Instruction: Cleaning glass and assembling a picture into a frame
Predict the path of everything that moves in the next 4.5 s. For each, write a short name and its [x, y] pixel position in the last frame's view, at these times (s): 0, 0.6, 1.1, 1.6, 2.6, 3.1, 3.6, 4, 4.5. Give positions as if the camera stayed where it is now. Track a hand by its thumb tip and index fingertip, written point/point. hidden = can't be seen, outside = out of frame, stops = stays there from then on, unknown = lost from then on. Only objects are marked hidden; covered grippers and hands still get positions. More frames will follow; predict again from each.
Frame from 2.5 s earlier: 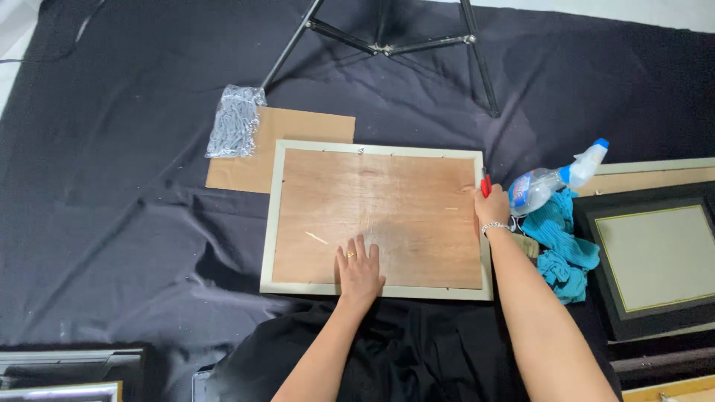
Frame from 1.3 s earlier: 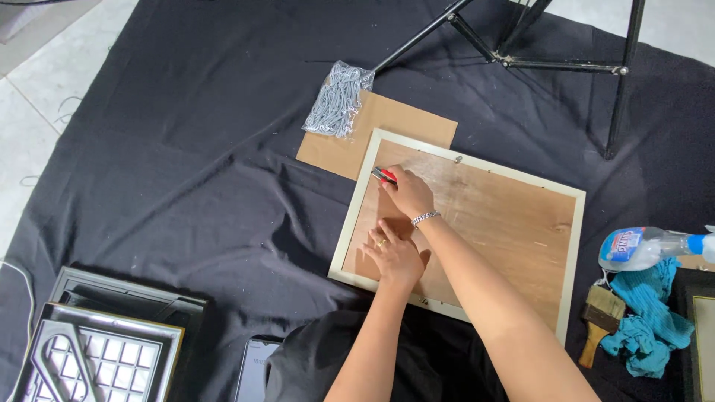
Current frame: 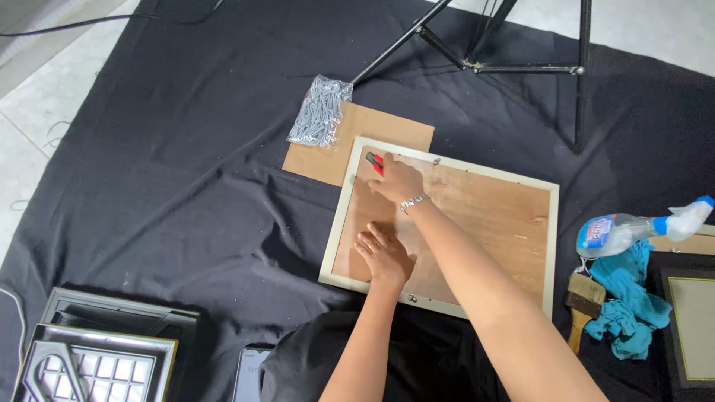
red utility knife: [378, 165] [376, 167] [373, 164] [402, 160] [429, 164] [484, 178] [527, 183] [532, 188] [605, 276]
left hand: [397, 248]/[384, 233] [417, 259]/[389, 233] [416, 257]/[388, 232] [416, 258]/[386, 232] [415, 259]/[385, 230] [416, 258]/[386, 231] [416, 258]/[387, 232] stops
right hand: [372, 182]/[387, 169] [361, 170]/[356, 171] [355, 168]/[354, 169] [384, 156]/[385, 149] [413, 159]/[417, 148] [469, 173]/[477, 164] [513, 179]/[520, 167] [519, 184]/[528, 177] [584, 265]/[580, 255]

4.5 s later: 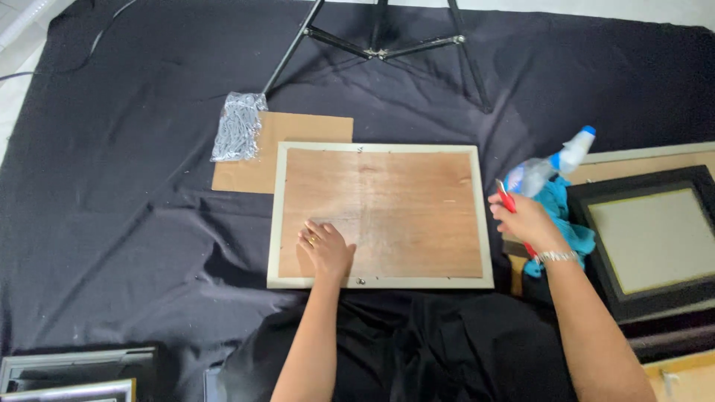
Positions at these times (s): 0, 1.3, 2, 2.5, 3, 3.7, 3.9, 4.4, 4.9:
red utility knife: [515, 218] [492, 251] [532, 250] [523, 267] [438, 260] [363, 271] [424, 261] [489, 235] [484, 237]
plywood backing board: [380, 213] [384, 199] [397, 191] [371, 178] [211, 179] [198, 189] [191, 193] [189, 202] [189, 202]
left hand: [351, 248]/[320, 225] [297, 269]/[275, 256] [298, 246]/[285, 251] [246, 254]/[262, 249] [172, 298]/[183, 287] [215, 264]/[218, 283] [211, 270]/[198, 299] [299, 241]/[276, 231] [301, 258]/[273, 250]
right hand: [495, 212]/[493, 205] [482, 235]/[484, 235] [526, 229]/[525, 224] [566, 236]/[514, 221] [423, 233]/[416, 229] [343, 261]/[350, 245] [403, 259]/[404, 240] [479, 238]/[488, 229] [473, 248]/[493, 232]

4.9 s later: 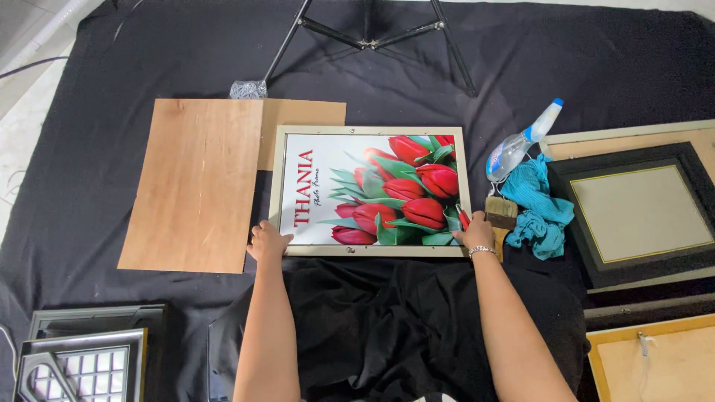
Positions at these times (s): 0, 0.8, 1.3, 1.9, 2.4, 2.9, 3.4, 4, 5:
red utility knife: [465, 222] [467, 220] [468, 211] [475, 212] [490, 212] [427, 185] [393, 219] [456, 242] [453, 247]
red tulip print sheet: [371, 190] [371, 187] [370, 188] [374, 192] [372, 201] [272, 148] [198, 180] [194, 196] [194, 196]
cream picture frame with glass: [370, 191] [370, 194] [369, 195] [372, 197] [362, 207] stops
left hand: [291, 236]/[266, 229] [290, 234]/[265, 230] [292, 234]/[264, 229] [292, 228]/[276, 209] [291, 215]/[279, 207] [203, 217]/[190, 210] [204, 243]/[195, 254] [293, 223]/[292, 218] [425, 296]/[407, 303]
right hand: [454, 232]/[474, 218] [453, 227]/[478, 220] [455, 214]/[466, 209] [458, 211]/[469, 210] [471, 210]/[483, 203] [410, 177]/[423, 165] [374, 228]/[388, 215] [440, 234]/[456, 220] [443, 249]/[456, 237]

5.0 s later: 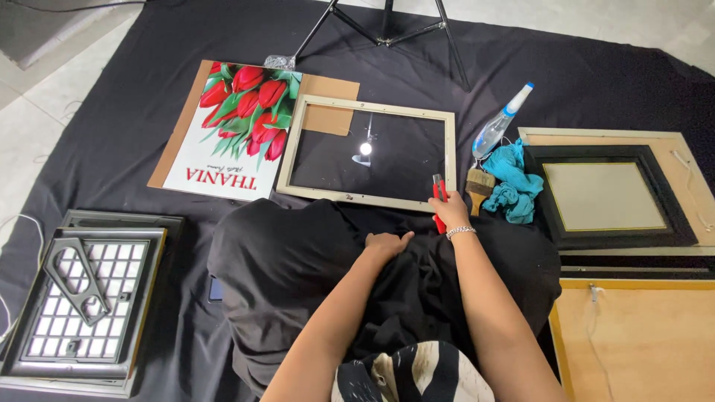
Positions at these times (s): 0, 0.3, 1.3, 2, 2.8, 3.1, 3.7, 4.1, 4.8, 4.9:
red utility knife: [439, 204] [443, 207] [471, 193] [455, 193] [459, 200] [451, 200] stops
wooden paintbrush with red tip: [478, 189] [478, 189] [478, 189] [478, 189] [478, 189] [470, 190] [471, 186] [468, 169] [306, 149] [295, 162]
left hand: [412, 230]/[397, 245] [406, 236]/[393, 250] [371, 207]/[370, 210] [356, 228]/[347, 217] [329, 222]/[315, 229] [301, 188]/[292, 194] [296, 193]/[275, 194] [296, 192]/[277, 194] [281, 196]/[285, 195] [281, 195]/[285, 195]
right hand: [430, 200]/[442, 195] [437, 206]/[448, 201] [467, 215]/[479, 210] [456, 212]/[463, 200] [472, 214]/[477, 210] [477, 207]/[484, 208] [475, 208]/[494, 209] [467, 189]/[479, 184] [319, 164]/[322, 161] [311, 174]/[313, 174]

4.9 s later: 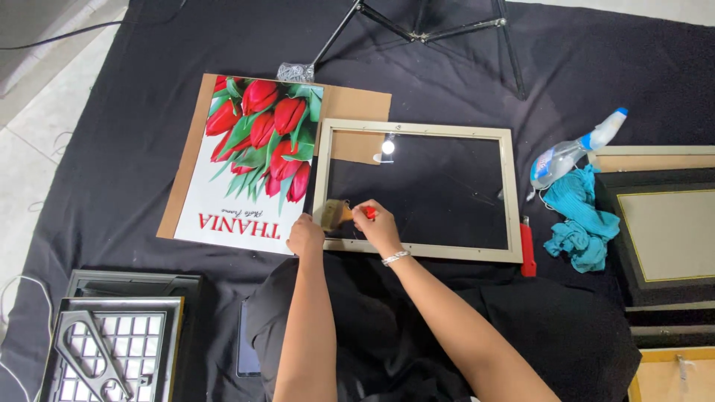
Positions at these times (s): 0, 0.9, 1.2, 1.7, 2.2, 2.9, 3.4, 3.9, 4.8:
wooden paintbrush with red tip: [342, 214] [367, 211] [355, 218] [500, 223] [507, 217] [506, 201] [500, 149] [489, 153] [466, 151]
left hand: [309, 225]/[313, 222] [311, 224]/[313, 220] [309, 223]/[312, 220] [321, 226]/[308, 221] [318, 228]/[310, 220] [323, 223]/[311, 216] [324, 217]/[312, 212] [326, 217]/[314, 214] [330, 215]/[317, 213]
right hand: [353, 213]/[355, 211] [373, 212]/[374, 207] [363, 219]/[366, 212] [512, 215]/[515, 211] [523, 211]/[523, 207] [523, 194]/[517, 186] [510, 146]/[511, 137] [497, 147]/[498, 138] [469, 137]/[474, 130]

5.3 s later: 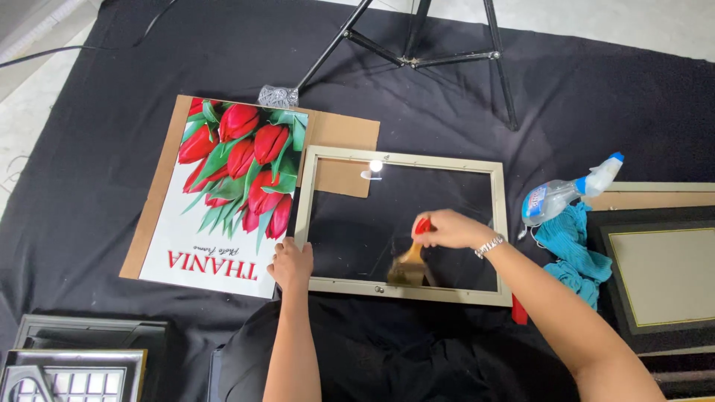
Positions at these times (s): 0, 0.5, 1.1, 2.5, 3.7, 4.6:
wooden paintbrush with red tip: [412, 259] [411, 144] [386, 154] [324, 192] [356, 173] [315, 179]
left hand: [308, 245]/[293, 243] [308, 245]/[292, 244] [309, 246]/[293, 242] [244, 236]/[274, 227] [253, 233]/[278, 228] [258, 232]/[281, 228]
right hand: [417, 242]/[420, 239] [417, 150]/[424, 145] [390, 150]/[397, 144] [325, 170]/[338, 172] [366, 183]/[364, 173] [330, 193]/[320, 184]

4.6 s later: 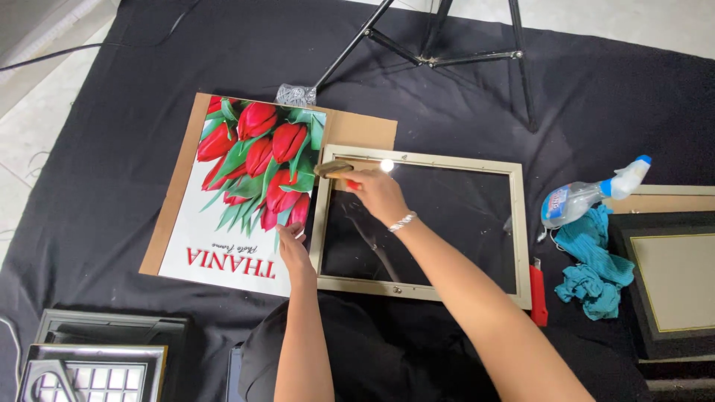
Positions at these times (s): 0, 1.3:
wooden paintbrush with red tip: [338, 172] [387, 173]
right hand: [352, 186]/[343, 177] [397, 168]/[400, 166]

